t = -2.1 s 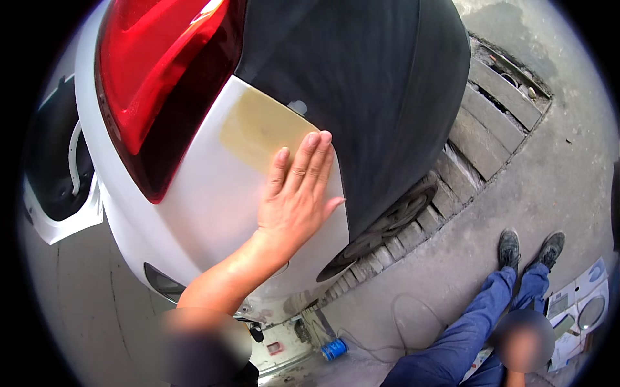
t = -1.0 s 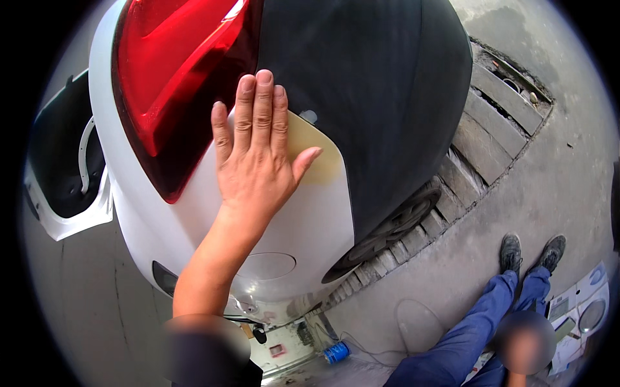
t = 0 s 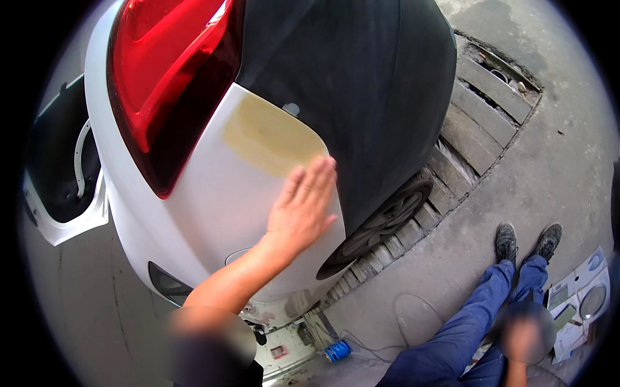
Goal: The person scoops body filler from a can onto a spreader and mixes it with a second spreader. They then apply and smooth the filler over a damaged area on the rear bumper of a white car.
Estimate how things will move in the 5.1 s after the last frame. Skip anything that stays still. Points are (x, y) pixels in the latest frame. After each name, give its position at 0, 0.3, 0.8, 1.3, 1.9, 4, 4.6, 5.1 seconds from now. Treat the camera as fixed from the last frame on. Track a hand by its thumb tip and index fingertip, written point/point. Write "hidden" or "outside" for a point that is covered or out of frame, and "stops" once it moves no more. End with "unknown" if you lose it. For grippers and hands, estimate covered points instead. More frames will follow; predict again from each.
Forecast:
plain rectangular metal spreader: hidden hidden hidden (533, 321) (578, 325) hidden hidden hidden
metal spreader with black grip: hidden hidden hidden (535, 334) (580, 344) hidden hidden hidden
left hand: (333, 216)/(330, 173) (334, 184)/(322, 136) (295, 183)/(263, 136) (335, 275)/(339, 245) (424, 347)/(419, 334) unknown
right hand: (513, 324)/(518, 322) (515, 324)/(519, 324) (517, 318)/(522, 322) (530, 320)/(531, 325) (574, 335)/(580, 333) unknown

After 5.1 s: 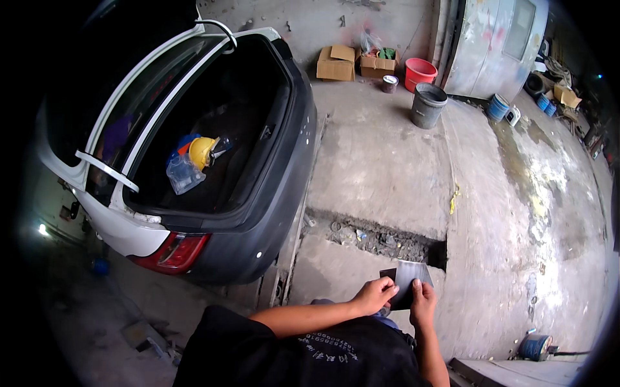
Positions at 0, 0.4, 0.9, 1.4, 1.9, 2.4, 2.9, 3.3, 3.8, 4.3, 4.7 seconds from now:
plain rectangular metal spreader: (411, 279) (417, 234) (393, 150) (411, 96) (421, 66) (406, 55) (394, 46) (416, 51) (418, 55) (414, 56) (402, 55)
metal spreader with black grip: (404, 290) (433, 244) (445, 186) (434, 123) (437, 86) (423, 52) (417, 60) (426, 62) (422, 48) (417, 52) (427, 60)
left hand: (397, 288)/(392, 293) (411, 245)/(406, 235) (384, 141)/(402, 146) (407, 91)/(413, 93) (419, 65)/(421, 66) (402, 53)/(407, 54) (393, 45)/(392, 45) (414, 51)/(412, 53) (414, 51)/(412, 56) (413, 51)/(411, 56) (396, 49)/(399, 55)
right hand: (417, 280)/(414, 294) (431, 245)/(436, 257) (447, 184)/(451, 167) (433, 118)/(428, 114) (434, 81)/(428, 79) (423, 47)/(424, 45) (419, 60)/(414, 55) (423, 60)/(425, 62) (421, 45)/(424, 49) (417, 51)/(419, 53) (426, 57)/(428, 61)

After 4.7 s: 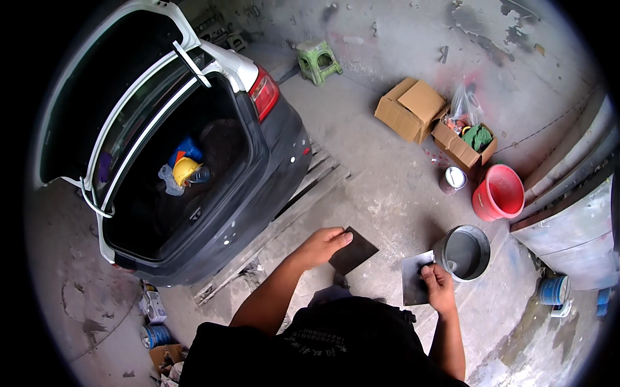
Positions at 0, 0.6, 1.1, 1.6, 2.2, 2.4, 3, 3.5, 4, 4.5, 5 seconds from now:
plain rectangular metal spreader: (352, 252) (372, 264) (376, 202) (390, 170) (391, 136) (382, 130) (370, 157) (371, 159) (363, 156) (364, 145) (378, 132)
metal spreader with black grip: (419, 278) (399, 252) (409, 188) (423, 165) (404, 124) (400, 119) (388, 142) (390, 159) (380, 145) (390, 150) (393, 138)
left hand: (350, 232)/(347, 247) (391, 235)/(391, 232) (397, 178)/(395, 179) (400, 147)/(397, 152) (392, 119)/(392, 125) (382, 115)/(382, 121) (362, 152)/(365, 160) (369, 158)/(369, 163) (361, 155)/(357, 160) (362, 144)/(357, 150) (376, 132)/(371, 134)
right hand: (423, 271)/(422, 279) (399, 259)/(401, 254) (410, 184)/(414, 188) (422, 159)/(426, 162) (405, 122)/(405, 122) (398, 115)/(401, 118) (388, 138)/(384, 135) (387, 157)/(391, 159) (381, 143)/(376, 143) (388, 150)/(389, 153) (392, 140)/(396, 140)

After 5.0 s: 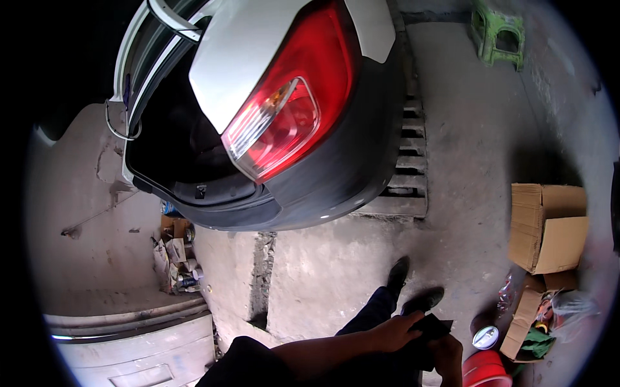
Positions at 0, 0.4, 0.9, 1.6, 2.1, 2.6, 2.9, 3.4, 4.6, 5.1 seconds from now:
plain rectangular metal spreader: (424, 334) (412, 340) (411, 350) (408, 321) (366, 264) (351, 205) (339, 210) (331, 229) (415, 365) (428, 382)
metal spreader with black grip: (436, 341) (445, 343) (450, 348) (438, 348) (456, 320) (482, 293) (477, 296) (474, 299) (445, 369) (478, 386)
left hand: (419, 333)/(422, 316) (412, 338)/(418, 322) (415, 341)/(413, 334) (418, 307)/(410, 302) (360, 229)/(356, 221) (345, 177)/(331, 144) (332, 183)/(325, 150) (317, 204)/(301, 173) (450, 352)/(459, 335) (472, 378)/(473, 362)
right hand: (430, 344)/(434, 347) (452, 338)/(452, 347) (452, 344)/(455, 340) (441, 344)/(446, 342) (454, 320)/(458, 314) (483, 295)/(483, 291) (478, 295)/(479, 292) (473, 300)/(475, 296) (437, 371)/(445, 365) (476, 386)/(480, 383)

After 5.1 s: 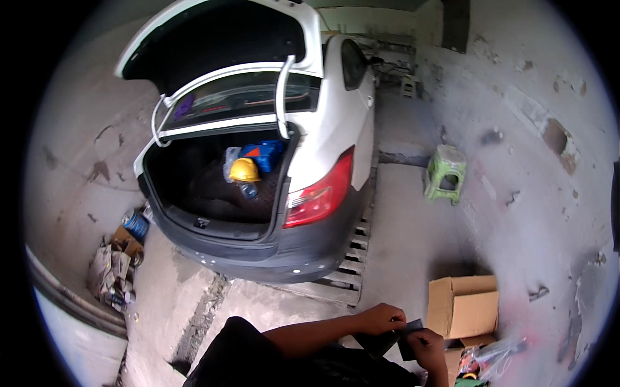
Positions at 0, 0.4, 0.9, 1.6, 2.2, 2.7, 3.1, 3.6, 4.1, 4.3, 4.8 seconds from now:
plain rectangular metal spreader: (376, 341) (372, 340) (388, 306) (405, 305) (407, 302) (408, 312) (411, 312) (410, 312) (402, 313) stops
metal spreader with black grip: (411, 340) (424, 333) (430, 340) (437, 340) (415, 340) (433, 328) (425, 326) (423, 325) (431, 318) (441, 318) (447, 319)
left hand: (403, 327)/(401, 324) (400, 324)/(396, 323) (397, 290)/(402, 299) (408, 299)/(411, 288) (405, 291)/(415, 277) (414, 304)/(425, 296) (413, 302)/(413, 309) (414, 304)/(418, 306) (412, 296)/(423, 307) (411, 288)/(425, 309) (407, 285)/(426, 311)
right hand: (410, 338)/(411, 337) (430, 328)/(428, 332) (433, 336)/(448, 320) (441, 329)/(452, 328) (421, 337)/(426, 325) (443, 323)/(446, 308) (432, 328)/(425, 315) (430, 326)/(422, 312) (434, 322)/(427, 311) (444, 320)/(437, 309) (448, 318)/(441, 306)

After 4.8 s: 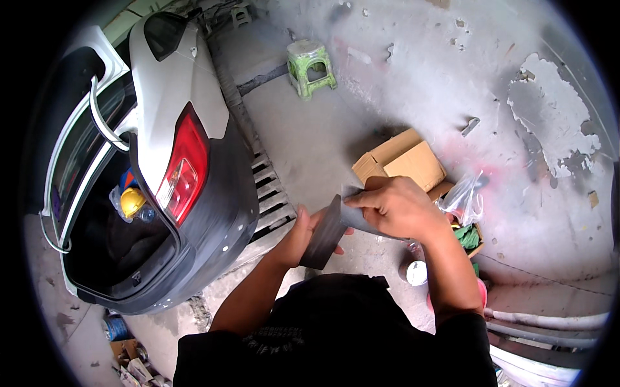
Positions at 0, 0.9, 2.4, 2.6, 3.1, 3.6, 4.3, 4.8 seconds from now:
plain rectangular metal spreader: (324, 233) (329, 210) (333, 217) (351, 211) (335, 225) (306, 210) (322, 205) (339, 212)
metal spreader with black grip: (368, 214) (385, 225) (382, 203) (390, 201) (398, 191) (391, 213) (362, 224) (371, 242)
left hand: (298, 205)/(345, 213) (322, 202)/(314, 174) (335, 223)/(349, 203) (335, 222)/(358, 210) (325, 223)/(325, 187) (299, 201)/(289, 171) (320, 201)/(310, 182) (339, 210)/(338, 188)
right hand: (370, 212)/(350, 204) (387, 222)/(385, 191) (394, 225)/(410, 177) (400, 223)/(411, 174) (404, 200)/(402, 194) (395, 210)/(397, 217) (376, 242)/(366, 220) (366, 237)/(372, 237)

